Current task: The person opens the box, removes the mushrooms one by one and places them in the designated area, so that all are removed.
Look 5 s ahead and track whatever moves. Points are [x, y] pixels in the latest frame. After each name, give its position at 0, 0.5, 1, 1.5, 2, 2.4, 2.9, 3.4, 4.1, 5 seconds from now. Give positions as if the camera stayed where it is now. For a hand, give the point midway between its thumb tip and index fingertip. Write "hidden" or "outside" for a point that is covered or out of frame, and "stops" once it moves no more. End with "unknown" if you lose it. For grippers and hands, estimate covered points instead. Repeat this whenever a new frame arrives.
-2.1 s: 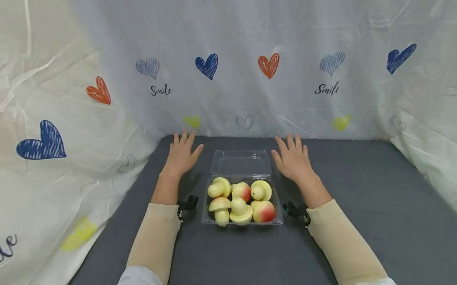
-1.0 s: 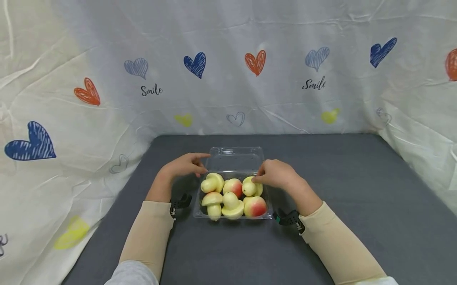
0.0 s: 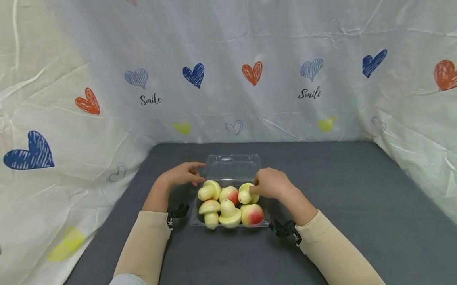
yellow toy mushroom with red-tinted cap: [248, 193] [248, 194] [247, 192] [245, 187] [251, 176] [253, 172] [257, 169] [263, 165] [272, 168] [276, 176]
right hand: [256, 191] [253, 191] [246, 185] [242, 181] [248, 171] [251, 166] [256, 163] [263, 158] [270, 160] [276, 171]

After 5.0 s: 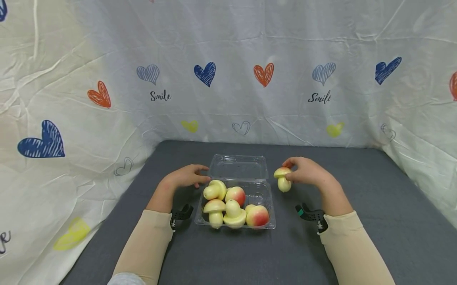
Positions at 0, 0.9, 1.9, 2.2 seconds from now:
yellow toy mushroom with red-tinted cap: [283, 179] [279, 188] [275, 187] [275, 187]
right hand: [284, 173] [277, 183] [267, 179] [258, 190]

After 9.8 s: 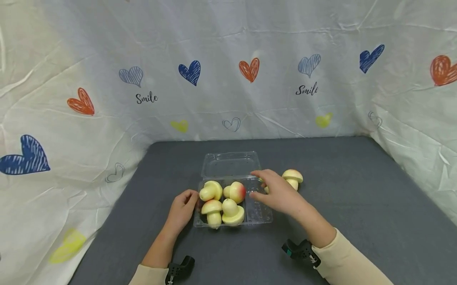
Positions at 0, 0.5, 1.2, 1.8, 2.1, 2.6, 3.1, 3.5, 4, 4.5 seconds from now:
yellow toy mushroom with red-tinted cap: [236, 192] [236, 192] [238, 193] [241, 198] [243, 196] [244, 192] [255, 187] [269, 176] [286, 171] [300, 173]
right hand: [249, 185] [239, 192] [240, 201] [240, 202] [242, 196] [244, 189] [256, 182] [270, 170] [287, 166] [297, 166]

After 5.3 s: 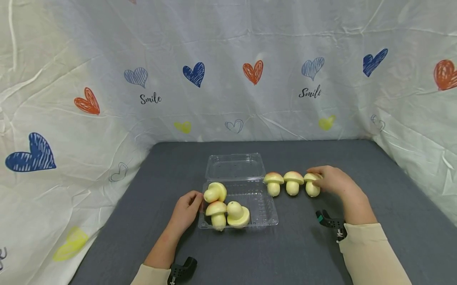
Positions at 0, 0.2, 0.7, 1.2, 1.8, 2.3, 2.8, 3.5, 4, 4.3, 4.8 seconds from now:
yellow toy mushroom with red-tinted cap: [237, 215] [237, 215] [237, 215] [237, 215] [236, 211] [236, 214] [245, 205] [267, 198] [286, 200] [279, 205] [275, 203]
right hand: [310, 177] [311, 174] [292, 165] [244, 196] [236, 209] [237, 212] [244, 204] [267, 193] [285, 195] [278, 199] [277, 198]

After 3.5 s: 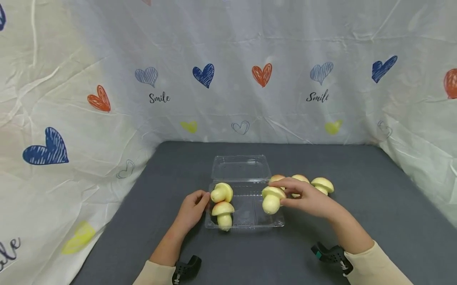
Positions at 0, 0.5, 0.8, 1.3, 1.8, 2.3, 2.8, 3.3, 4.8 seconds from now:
yellow toy mushroom with red-tinted cap: [273, 199] [292, 202] [284, 207] stops
yellow toy mushroom with red-tinted cap: [224, 215] [224, 215] [224, 215] [224, 215] [224, 215] [224, 215] [220, 212] [221, 212] [276, 193]
right hand: [274, 195] [291, 197] [284, 201] [282, 200] [280, 193] [236, 196] [221, 207] [222, 207] [281, 188]

